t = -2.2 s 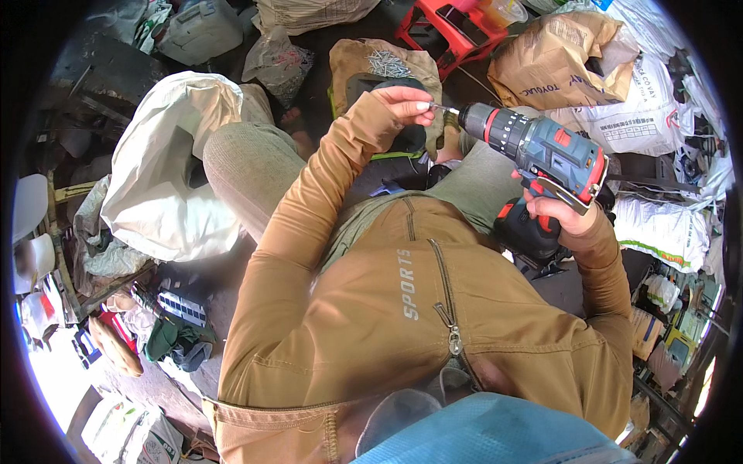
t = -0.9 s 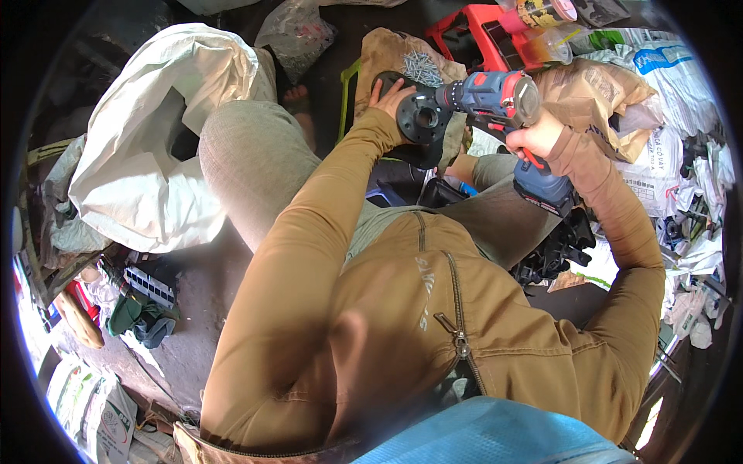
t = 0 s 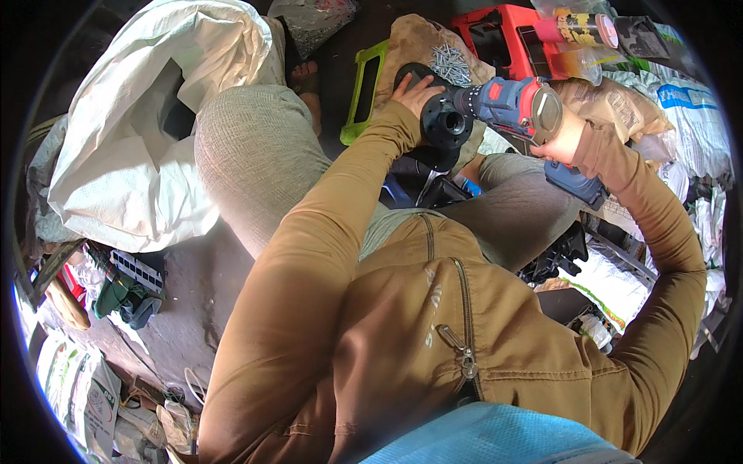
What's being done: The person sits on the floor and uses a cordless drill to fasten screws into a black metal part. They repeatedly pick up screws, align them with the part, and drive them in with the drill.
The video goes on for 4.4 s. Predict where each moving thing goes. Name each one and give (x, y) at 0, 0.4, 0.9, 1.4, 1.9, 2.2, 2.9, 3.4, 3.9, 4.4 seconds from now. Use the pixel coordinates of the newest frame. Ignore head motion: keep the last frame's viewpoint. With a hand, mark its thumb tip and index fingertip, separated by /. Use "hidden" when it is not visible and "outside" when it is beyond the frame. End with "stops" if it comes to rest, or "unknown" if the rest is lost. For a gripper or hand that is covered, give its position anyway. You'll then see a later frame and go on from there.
blue and red cordless drill: (518, 111) (512, 110) (526, 116) (534, 116) (532, 114) (564, 140) (585, 201) (549, 180) (532, 159) (521, 157)
black horn with attached round flange: (439, 119) (439, 120) (445, 124) (457, 127) (465, 129) (490, 188) (490, 188) (449, 132) (446, 123) (445, 121)
small silver screw: hidden hidden hidden hidden hidden hidden (504, 129) (472, 146) hidden hidden
left hand: (437, 132)/(445, 95) (439, 132)/(446, 93) (435, 137)/(443, 91) (429, 136)/(441, 91) (427, 137)/(439, 84) (409, 83)/(404, 56) (495, 131)/(504, 121) (411, 144)/(430, 69) (434, 142)/(442, 88) (434, 141)/(443, 92)
right hand: (532, 147)/(522, 129) (527, 144)/(515, 124) (530, 153)/(516, 136) (526, 139)/(515, 122) (523, 138)/(517, 125) (560, 170)/(548, 145) (573, 241)/(562, 204) (543, 214)/(545, 211) (537, 196)/(532, 185) (531, 187)/(527, 176)

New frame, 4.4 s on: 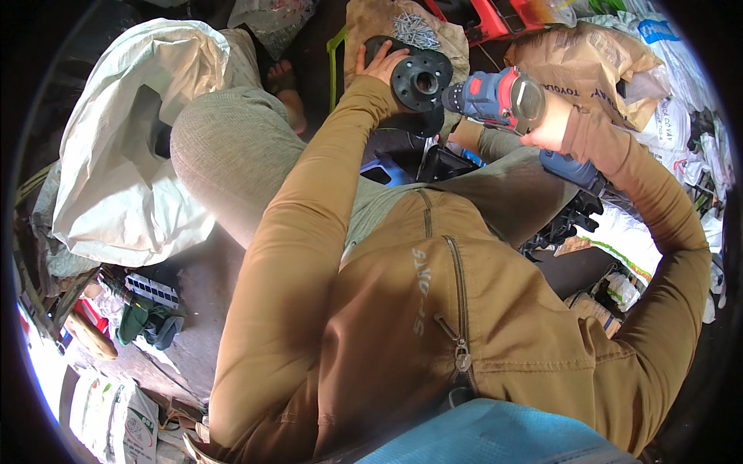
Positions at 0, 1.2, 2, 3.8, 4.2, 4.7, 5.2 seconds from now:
blue and red cordless drill: (502, 104) (527, 93) (507, 70) (521, 80) (498, 66) (552, 94) (581, 131)
black horn with attached round flange: (416, 85) (421, 86) (421, 83) (444, 129) stops
left hand: (415, 110)/(414, 60) (413, 110)/(410, 61) (407, 118)/(402, 53) (409, 55)/(402, 53) (390, 31)/(380, 25) (453, 58)/(447, 35) (470, 68)/(467, 58)
right hand: (519, 133)/(513, 122) (529, 124)/(528, 119) (505, 93)/(504, 91) (518, 105)/(519, 105) (497, 92)/(496, 88) (548, 128)/(544, 113) (572, 171)/(567, 159)

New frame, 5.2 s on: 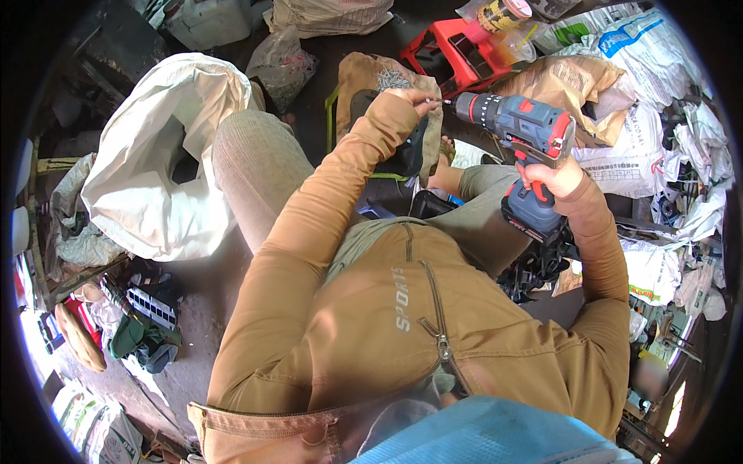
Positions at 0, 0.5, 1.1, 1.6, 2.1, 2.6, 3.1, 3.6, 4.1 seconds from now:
blue and red cordless drill: (528, 137) (530, 141) (507, 125) (463, 125) (454, 129) (452, 134) (439, 132) (469, 237) hidden
black horn with attached round flange: (406, 146) (406, 146) (406, 146) (382, 125) (377, 120) (375, 117) (378, 123) (422, 146) (683, 307)
small silver screw: (438, 101) (439, 105) (414, 108) hidden hidden hidden hidden hidden hidden
left hand: (436, 107)/(435, 101) (438, 110)/(442, 101) (373, 137)/(367, 85) (399, 156)/(396, 107) (401, 145)/(399, 111) (405, 146)/(402, 111) (400, 144)/(398, 109) (386, 153)/(397, 116) (504, 166)/(524, 139)
right hand: (527, 173)/(521, 164) (530, 182)/(522, 170) (509, 159)/(502, 150) (473, 157)/(465, 151) (467, 151)/(448, 136) (468, 154)/(449, 141) (453, 158)/(443, 143) (476, 267)/(467, 245) (538, 198)/(524, 174)

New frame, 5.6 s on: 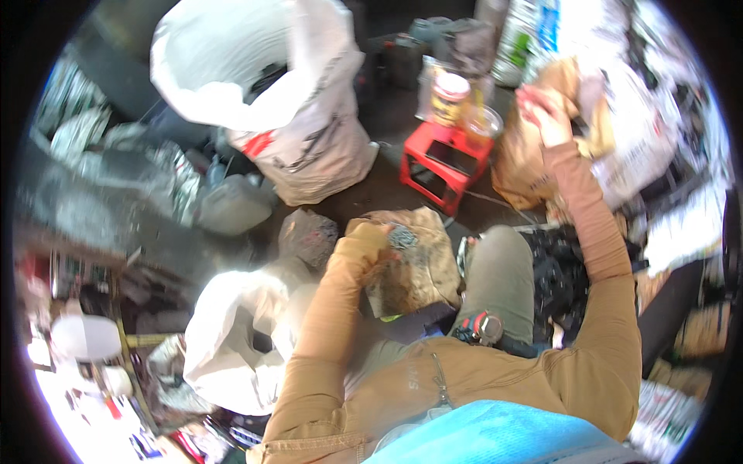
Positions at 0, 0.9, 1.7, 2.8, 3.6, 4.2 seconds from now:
black square horn: hidden hidden hidden (383, 249) (408, 279) (406, 272)
left hand: (386, 261)/(382, 237) (408, 248)/(406, 227) (396, 246)/(388, 222) (343, 239)/(349, 239) (375, 288)/(373, 287) (231, 346)/(232, 346)
right hand: (529, 112)/(525, 97) (281, 63)/(282, 59) (272, 50)/(272, 46) (431, 232)/(420, 227) (435, 270)/(442, 266) (441, 265)/(437, 245)

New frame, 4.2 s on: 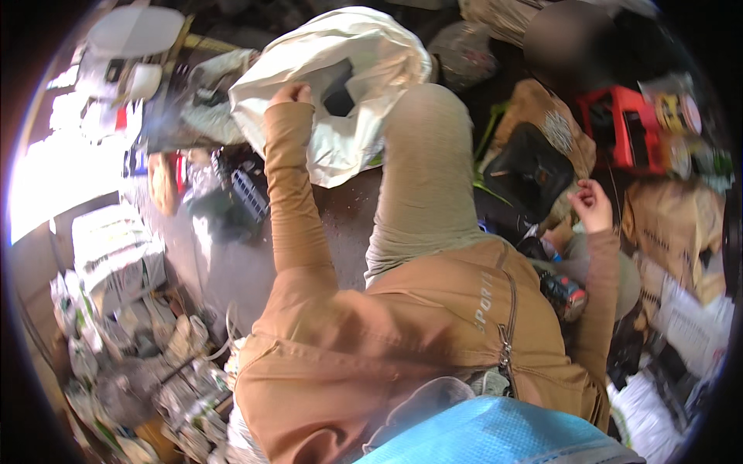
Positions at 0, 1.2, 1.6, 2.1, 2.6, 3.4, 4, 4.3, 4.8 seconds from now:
black round flange with holes: hidden (324, 90) (541, 131) (568, 209) (554, 184) (552, 178) stops
left hand: (316, 83)/(315, 85) (331, 102)/(326, 85) (466, 145)/(506, 130) (531, 176)/(527, 163) (530, 162)/(526, 157) (527, 157)/(525, 152) (528, 159)/(526, 154) (527, 159)/(526, 155) (527, 136)/(520, 129)
right hand: (565, 195)/(576, 178) (538, 197)/(541, 163) (565, 176)/(556, 156) (565, 195)/(559, 184) (548, 177)/(545, 174) (548, 176)/(546, 174) (549, 177)/(547, 173) (549, 176)/(547, 173) (571, 177)/(575, 173)

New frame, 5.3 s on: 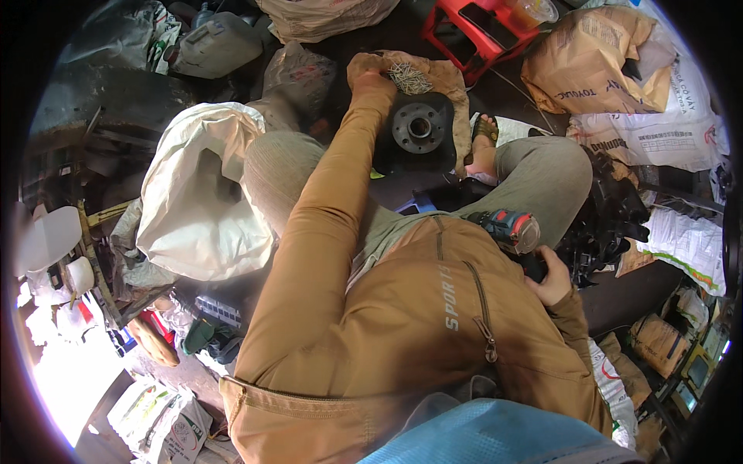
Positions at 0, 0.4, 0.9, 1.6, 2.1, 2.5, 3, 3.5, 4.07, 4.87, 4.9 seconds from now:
blue and red cordless drill: (509, 232) (520, 213) (503, 100) (500, 102) (531, 109) (547, 125) (528, 121) (502, 111) (483, 104) (475, 103) (476, 102)
small silver screw: hidden hidden hidden hidden (448, 76) (452, 86) (433, 105) hidden hidden hidden hidden
left hand: (394, 76)/(384, 69) (368, 31)/(362, 20) (395, 86)/(396, 82) (398, 79)/(397, 72) (446, 85)/(444, 75) (442, 91)/(446, 81) (440, 119)/(438, 87) (439, 151)/(423, 94) (436, 147)/(425, 97) stops
right hand: (526, 271)/(533, 250) (532, 257)/(526, 232) (499, 124)/(489, 110) (498, 127)/(487, 115) (531, 150)/(510, 122) (547, 173)/(525, 138) (535, 164)/(527, 140) (515, 145)/(514, 139) (511, 136)/(513, 134) (505, 128)/(504, 125) (506, 128)/(505, 125)

